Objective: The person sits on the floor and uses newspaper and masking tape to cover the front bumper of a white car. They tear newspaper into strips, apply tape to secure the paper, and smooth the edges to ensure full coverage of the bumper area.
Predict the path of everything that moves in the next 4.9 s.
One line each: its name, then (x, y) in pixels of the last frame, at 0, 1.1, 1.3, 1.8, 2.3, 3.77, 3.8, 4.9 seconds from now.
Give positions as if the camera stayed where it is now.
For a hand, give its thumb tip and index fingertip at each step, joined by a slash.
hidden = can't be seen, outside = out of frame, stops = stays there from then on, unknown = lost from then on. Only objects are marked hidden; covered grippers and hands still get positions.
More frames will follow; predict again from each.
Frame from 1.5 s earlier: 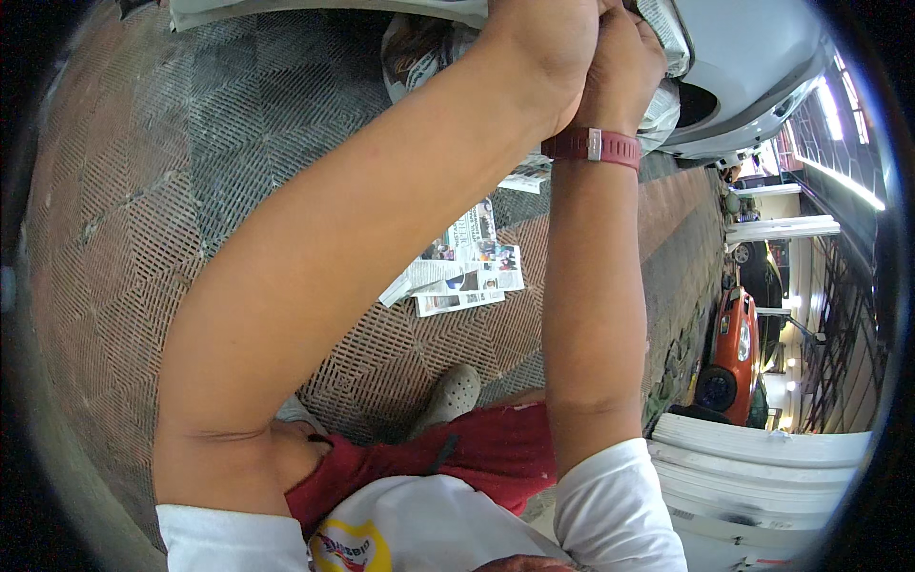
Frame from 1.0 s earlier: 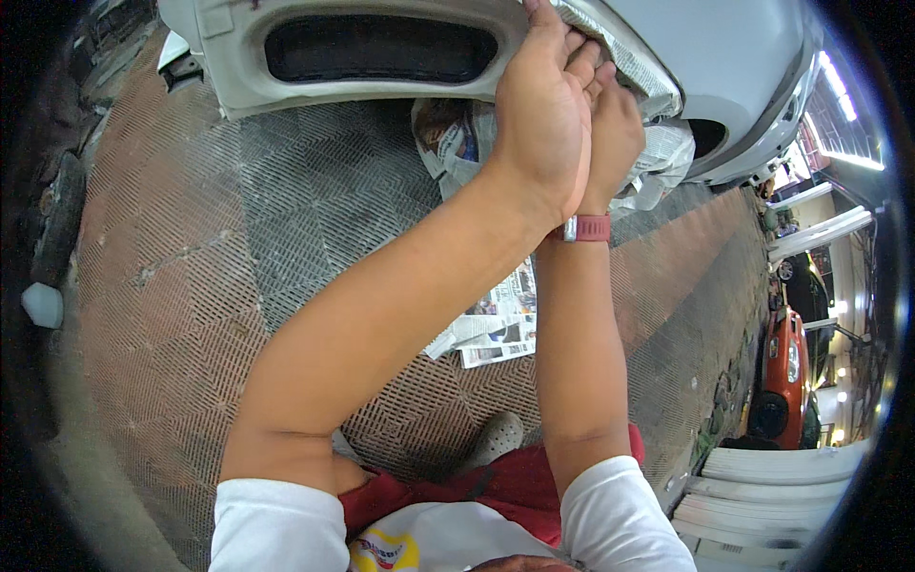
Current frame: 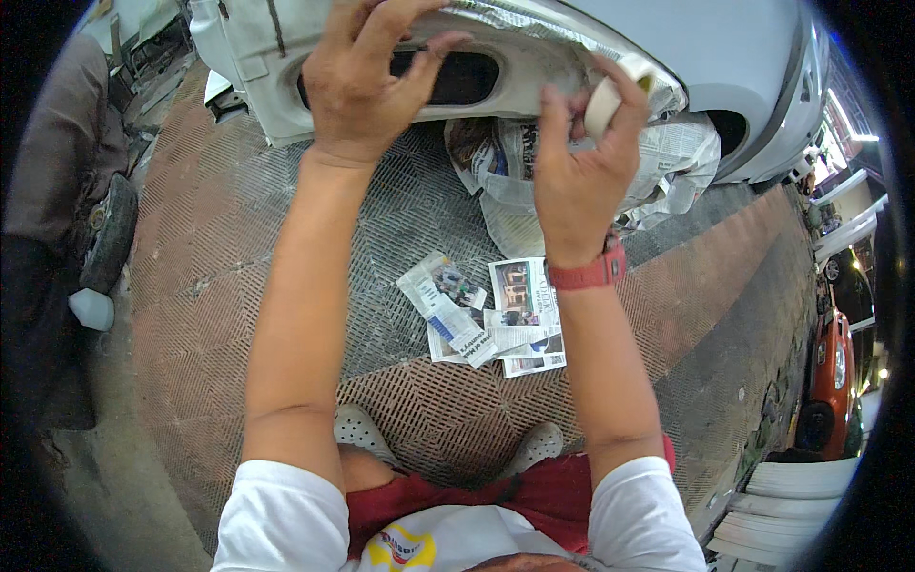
roll of masking tape: (619, 97) (544, 86) (525, 96) (569, 70) (585, 108) hidden hidden (525, 296)
left hand: (457, 33)/outside (534, 69)/(524, 48) (508, 56)/(494, 51) outside (479, 44)/outside (557, 74)/(537, 56) (552, 69)/(531, 54) (587, 99)/(567, 87)
right hand: (553, 90)/(598, 64) (523, 129)/(509, 122) (518, 123)/(511, 60) (552, 26)/(561, 47) (562, 11)/(555, 34) (505, 289)/(505, 285) (506, 289)/(506, 285) (512, 295)/(511, 293)

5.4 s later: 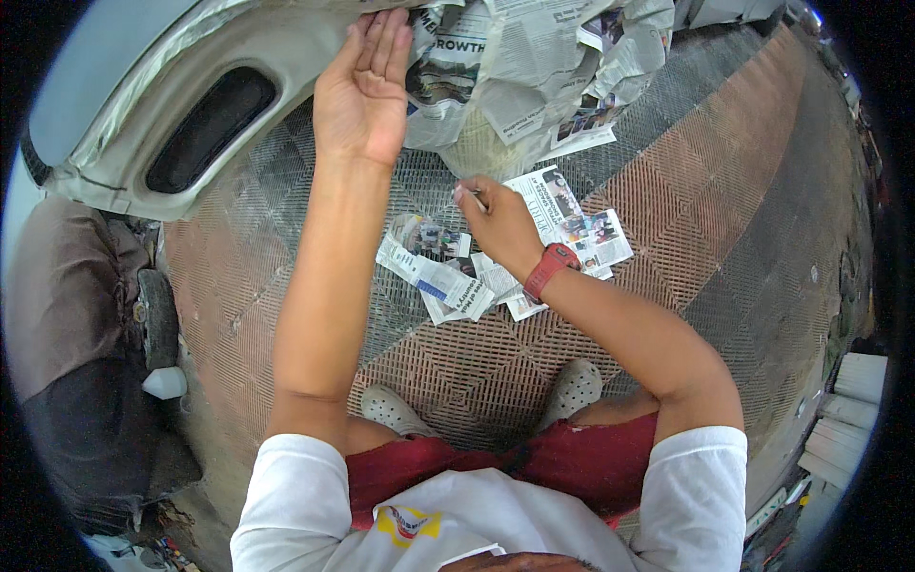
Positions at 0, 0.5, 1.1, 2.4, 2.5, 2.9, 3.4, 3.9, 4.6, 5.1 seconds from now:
roll of masking tape: (476, 202) (478, 61) outside outside outside outside outside outside outside outside
left hand: (350, 32)/(375, 21) (319, 32)/(391, 3) (401, 1)/outside outside outside outside outside outside outside outside
right hand: (456, 190)/(461, 183) (452, 59)/(463, 29) (488, 7)/outside outside outside outside outside outside outside outside

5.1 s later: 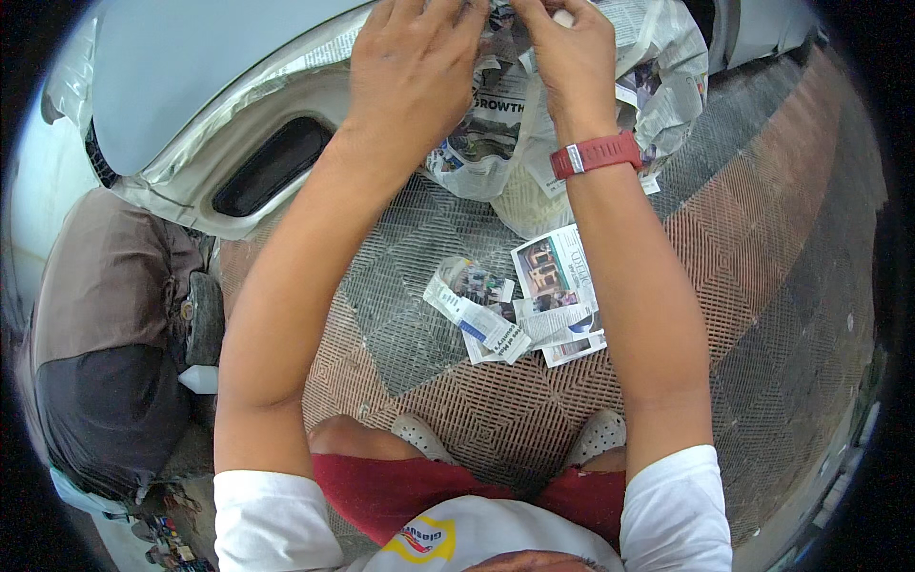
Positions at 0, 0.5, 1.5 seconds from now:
roll of masking tape: (568, 19) (573, 22) (584, 31)
left hand: (457, 37)/outside (454, 34)/outside (478, 51)/outside
right hand: outside/(522, 0) outside/(500, 6) (503, 40)/(506, 3)

